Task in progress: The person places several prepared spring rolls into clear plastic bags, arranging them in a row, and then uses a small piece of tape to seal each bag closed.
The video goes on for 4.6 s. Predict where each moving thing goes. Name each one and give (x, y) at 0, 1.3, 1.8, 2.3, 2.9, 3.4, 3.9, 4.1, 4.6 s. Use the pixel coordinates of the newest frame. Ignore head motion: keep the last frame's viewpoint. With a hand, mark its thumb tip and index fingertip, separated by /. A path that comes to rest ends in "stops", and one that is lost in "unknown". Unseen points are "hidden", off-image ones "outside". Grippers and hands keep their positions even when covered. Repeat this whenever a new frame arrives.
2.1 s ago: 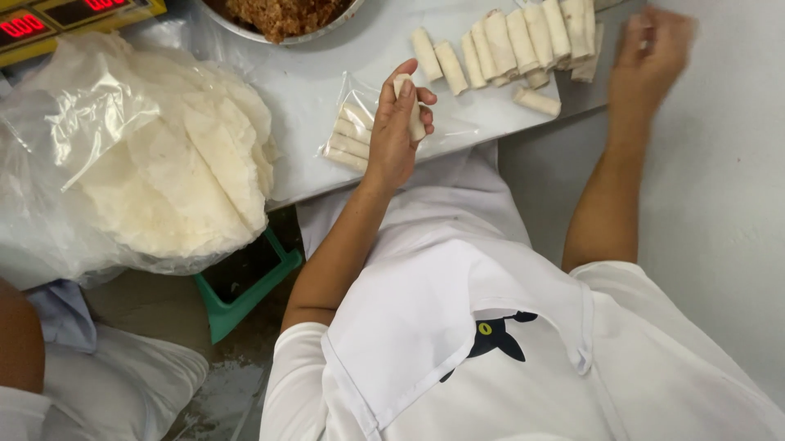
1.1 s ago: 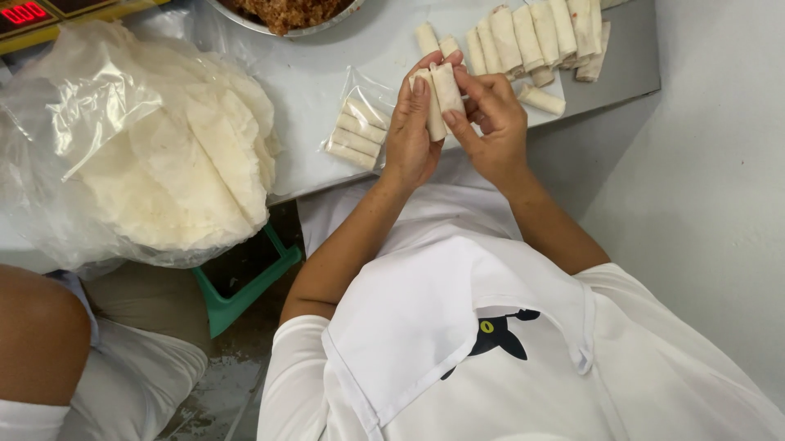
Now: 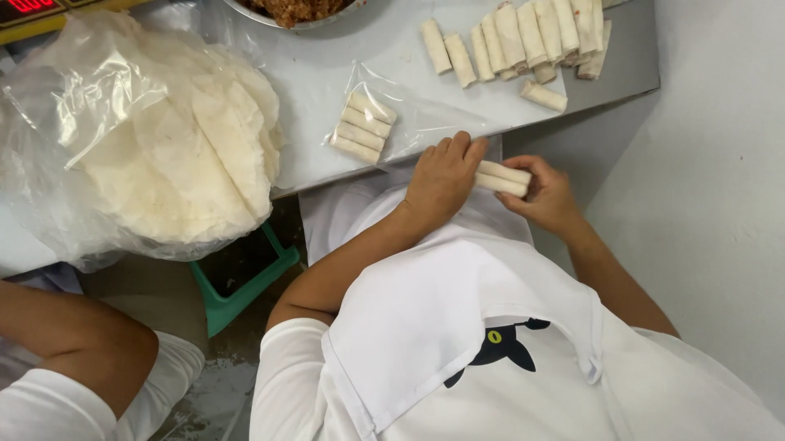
clear plastic bag: (399, 120) (395, 126) (404, 120) (402, 124) (388, 115) (407, 107) (416, 113) (415, 116) (415, 120)
spring roll: (500, 185) (415, 131) (419, 117) (410, 114) (395, 97) (403, 87) (401, 88) (395, 93) (399, 98)
spring roll: (504, 173) (421, 118) (425, 104) (413, 102) (398, 81) (406, 73) (405, 75) (399, 79) (404, 84)
left hand: (468, 158)/(478, 147) (362, 114)/(364, 89) (368, 114)/(370, 85) (365, 123)/(361, 90) (465, 92)/(477, 90) (491, 89)/(494, 97) (355, 95)/(350, 79) (365, 108)/(363, 93) (382, 83)/(385, 74)
right hand: (499, 195)/(513, 157) (419, 145)/(426, 105) (416, 127)/(434, 92) (410, 127)/(414, 92) (430, 124)/(428, 111) (439, 123)/(434, 116) (437, 127)/(428, 122) (431, 135)/(422, 128) (440, 124)/(434, 89)

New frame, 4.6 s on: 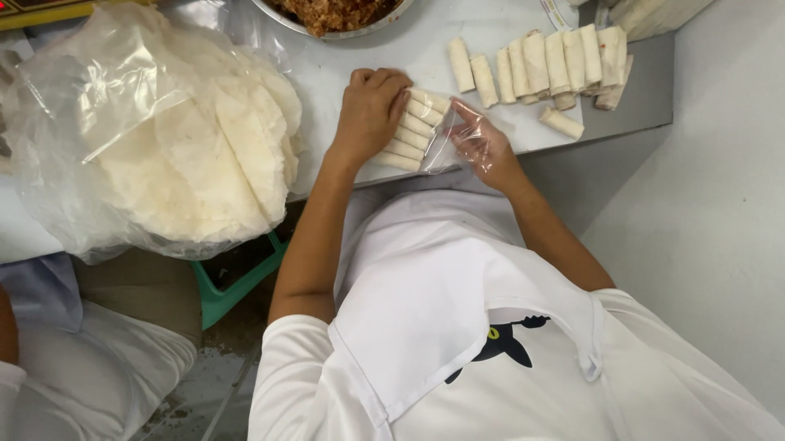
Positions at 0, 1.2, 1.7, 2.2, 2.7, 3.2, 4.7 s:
clear plastic bag: (432, 132) (427, 137) (428, 128) (427, 134) (414, 130) (415, 133) (423, 126)
spring roll: (421, 111) (412, 115) (410, 107) (410, 114) (404, 101) stops
spring roll: (428, 99) (418, 103) (417, 95) (417, 103) (409, 88) stops
left hand: (404, 95)/(407, 86) (383, 98)/(386, 89) (377, 90)/(381, 88) (370, 89)/(375, 86) (513, 130)/(507, 107) (499, 126)/(503, 134) (385, 162)/(363, 114)
right hand: (458, 139)/(455, 105) (417, 151)/(397, 121) (431, 139)/(388, 109) (430, 150)/(388, 121) (453, 142)/(445, 122) (460, 156)/(453, 118) (430, 153)/(418, 144)

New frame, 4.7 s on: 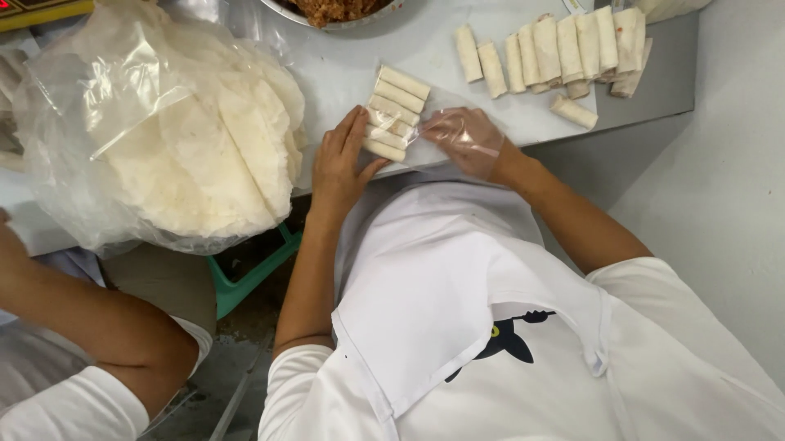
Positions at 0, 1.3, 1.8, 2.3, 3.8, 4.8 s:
clear plastic bag: (427, 121) (427, 119) (430, 120) (427, 121) (410, 117) (410, 117)
spring roll: (626, 39) (626, 39) (626, 39) (626, 39) (585, 60) (471, 81)
spring roll: (574, 113) (574, 113) (574, 113) (574, 113) (574, 113) (536, 80)
left hand: (388, 159)/(364, 111) (391, 159)/(367, 104) (386, 156)/(368, 112) (376, 157)/(363, 122) (469, 117)/(480, 90) (481, 64)/(473, 40)
right hand: (434, 149)/(422, 140) (443, 130)/(436, 136) (451, 133)/(441, 136) (431, 144)/(411, 154) (568, 70)/(591, 45) (528, 98)/(547, 79)

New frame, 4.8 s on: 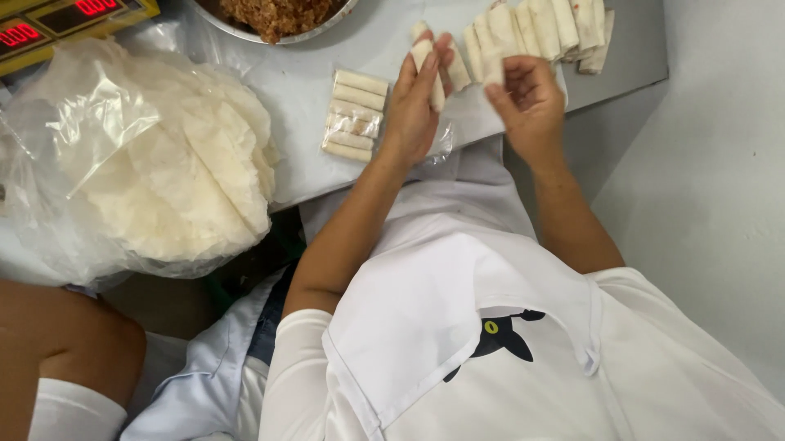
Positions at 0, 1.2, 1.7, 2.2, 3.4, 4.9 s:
spring roll: (429, 76) (446, 79) (447, 83) (422, 106) (424, 113) (429, 113)
spring roll: (493, 67) (465, 72) (466, 73) (436, 93) (438, 101) (446, 105)
left hand: (436, 58)/(430, 35) (450, 63)/(464, 30) (453, 74)/(461, 36) (457, 89)/(467, 65) (469, 108)/(467, 81) (476, 110)/(470, 99)
right hand: (487, 86)/(504, 65) (476, 67)/(477, 37) (483, 68)/(479, 50) (478, 111)/(484, 73) (470, 96)/(476, 81) (494, 87)/(495, 64)

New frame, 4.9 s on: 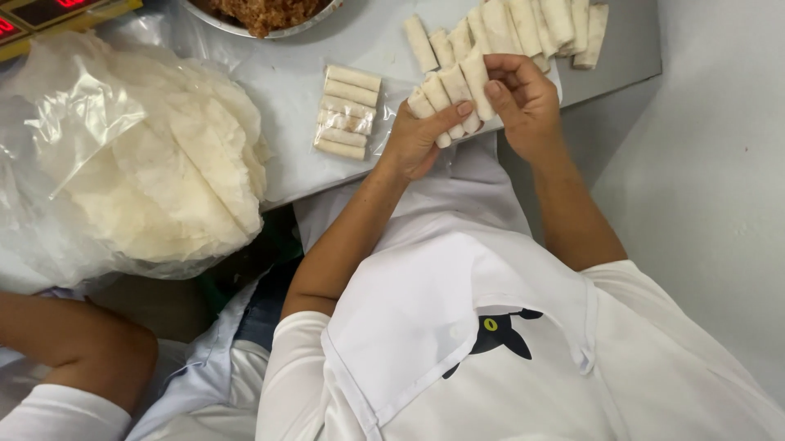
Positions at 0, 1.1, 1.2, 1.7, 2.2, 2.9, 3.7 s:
clear plastic bag: (370, 116) (390, 124) (390, 121) (385, 123) stops
spring roll: (424, 111) (438, 162) (432, 167) (395, 160) (391, 160) (392, 163) (402, 166)
spring roll: (442, 104) (447, 152) (437, 153) (398, 147) (394, 147) (395, 151) hidden
spring roll: (459, 96) (453, 141) (440, 142) (402, 135) (399, 134) (400, 139) hidden
spring roll: (478, 86) (459, 128) (445, 129) (407, 122) (403, 122) (401, 127) hidden
left hand: (472, 109)/(466, 98) (373, 168)/(347, 105) (370, 163)/(345, 105) (376, 164)/(345, 105) (384, 168)/(344, 103) (393, 171)/(346, 102) (420, 193)/(417, 119)
right hand: (491, 85)/(491, 63) (449, 169)/(453, 116) (442, 171)/(441, 113) (402, 164)/(400, 115) (400, 167)/(398, 115) (415, 180)/(393, 114) (450, 166)/(440, 142)

